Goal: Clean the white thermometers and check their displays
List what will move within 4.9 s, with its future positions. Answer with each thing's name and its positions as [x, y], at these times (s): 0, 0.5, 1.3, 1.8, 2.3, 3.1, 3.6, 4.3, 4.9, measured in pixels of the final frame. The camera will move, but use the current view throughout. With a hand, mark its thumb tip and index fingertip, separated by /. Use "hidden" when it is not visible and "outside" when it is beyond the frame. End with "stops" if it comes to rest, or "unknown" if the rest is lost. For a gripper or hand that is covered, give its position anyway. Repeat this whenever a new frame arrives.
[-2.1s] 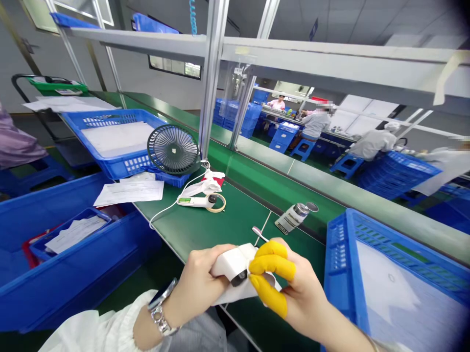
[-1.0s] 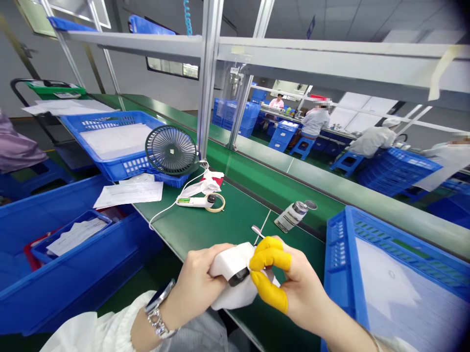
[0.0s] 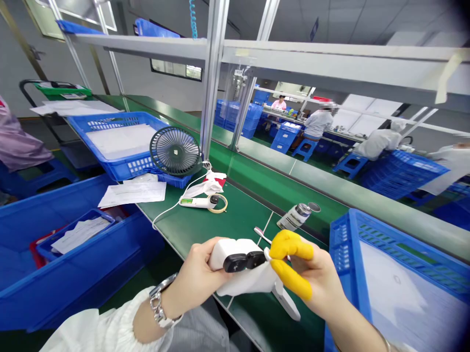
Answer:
white infrared thermometer: [228, 257] [230, 258] [213, 253] [212, 260] [236, 297] [213, 271] [208, 279] [189, 273] [211, 257]
white infrared thermometer: [250, 253] [247, 247] [228, 285] [228, 285] [228, 285] [230, 289] [224, 306] [211, 295] [229, 271]
white cleaning cloth: [251, 279] [243, 288] [259, 247] [261, 243] [267, 242] [279, 233] [254, 318] [249, 266] [250, 282]
left hand: [236, 269]/[237, 250] [228, 266]/[238, 248] [227, 242]/[226, 233] [227, 254]/[228, 243] [226, 298]/[244, 292] [227, 304]/[244, 269] [218, 317]/[245, 296] [196, 314]/[229, 287] [223, 268]/[240, 252]
right hand: [272, 261]/[275, 264] [261, 260]/[259, 262] [273, 223]/[271, 221] [274, 222]/[273, 221] [279, 220]/[276, 218] [300, 220]/[301, 219] [265, 271]/[260, 270] [261, 248]/[249, 239] [241, 256]/[237, 229]

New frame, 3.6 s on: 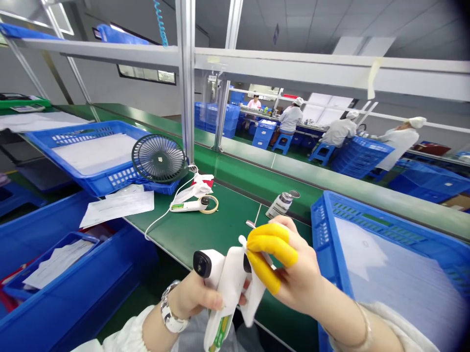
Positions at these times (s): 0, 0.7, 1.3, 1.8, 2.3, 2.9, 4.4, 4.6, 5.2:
white infrared thermometer: [210, 273] [191, 270] [210, 253] [221, 266] [222, 269] [221, 268] [213, 250] [210, 253] [209, 254]
white infrared thermometer: [228, 293] [214, 286] [228, 262] [239, 256] [240, 260] [238, 259] [235, 251] [240, 255] [238, 250]
white cleaning cloth: [253, 291] [245, 253] [248, 268] [249, 268] hidden hidden [244, 271] [228, 264] [227, 261]
left hand: [224, 302]/[245, 281] [203, 304]/[230, 276] [223, 261]/[236, 244] [234, 254]/[238, 240] [218, 234]/[237, 234] [214, 230]/[238, 233] [208, 233]/[214, 227] [205, 231]/[213, 228] [203, 228]/[216, 228]
right hand: [258, 252]/[253, 251] [254, 236]/[242, 229] [237, 246]/[231, 223] [233, 242]/[226, 231] [233, 236]/[225, 233] [232, 235]/[224, 238] [236, 234]/[234, 222] [235, 232]/[232, 224] [237, 238]/[232, 225]

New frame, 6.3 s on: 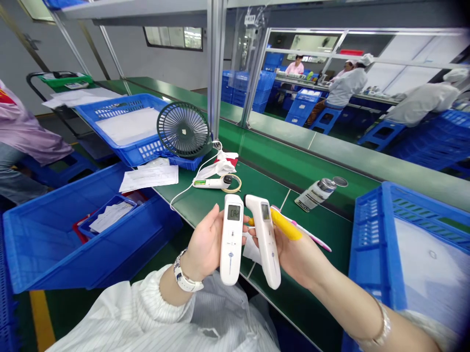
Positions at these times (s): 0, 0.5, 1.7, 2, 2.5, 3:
white infrared thermometer: [266, 241] [259, 238] [254, 246] [254, 248] [259, 245] [260, 241]
white cleaning cloth: [251, 248] [246, 246] [265, 259] [265, 261] [269, 258] [270, 258]
left hand: [220, 206]/[243, 213] [224, 207]/[242, 212] [247, 226]/[247, 213] [248, 229]/[248, 215] [235, 216]/[239, 206] [238, 224]/[241, 203]
right hand: [269, 211]/[257, 211] [270, 213]/[257, 206] [252, 229]/[245, 223] [253, 228]/[245, 223] [259, 218]/[249, 219] [259, 228]/[250, 217]

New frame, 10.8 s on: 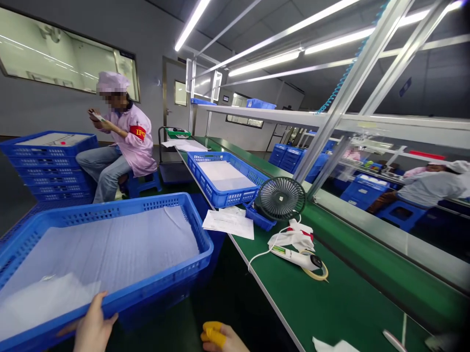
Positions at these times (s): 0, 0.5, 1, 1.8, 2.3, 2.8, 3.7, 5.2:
white infrared thermometer: [296, 258] [296, 258] [296, 258] outside outside outside outside outside
right hand: [206, 327]/[205, 326] [231, 351]/[226, 349] outside outside outside outside outside outside

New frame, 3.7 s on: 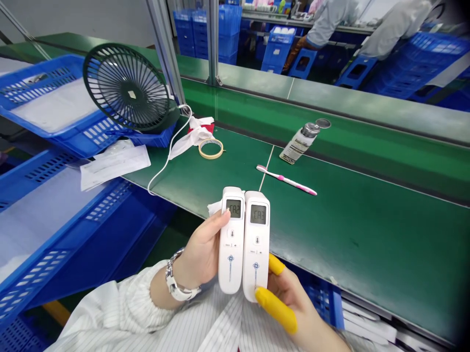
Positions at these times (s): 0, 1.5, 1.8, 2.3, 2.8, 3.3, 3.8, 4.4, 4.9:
white infrared thermometer: [256, 245] [252, 237] [252, 242] [230, 253] [234, 250] [243, 249] [240, 262] [240, 249] [240, 249]
white infrared thermometer: [231, 241] [236, 235] [237, 239] [219, 251] [226, 248] [235, 249] [235, 248] stops
white cleaning cloth: [216, 208] [216, 208] [216, 208] [240, 206] [275, 202] [253, 218] [249, 232] [257, 223] [270, 216]
left hand: [233, 210]/[247, 211] [244, 224]/[240, 202] [247, 234]/[248, 209] [234, 254]/[235, 237] [236, 266]/[240, 254] [247, 259]/[246, 253] [245, 261]/[244, 254] [237, 239]/[243, 251] [226, 229]/[249, 247]
right hand: [258, 291]/[248, 252] [256, 284]/[256, 240] [256, 288]/[251, 248] [258, 221]/[258, 200] [288, 202]/[280, 195] [253, 237]/[240, 227] [246, 236]/[241, 235] [253, 218]/[250, 215] [267, 209]/[265, 202]

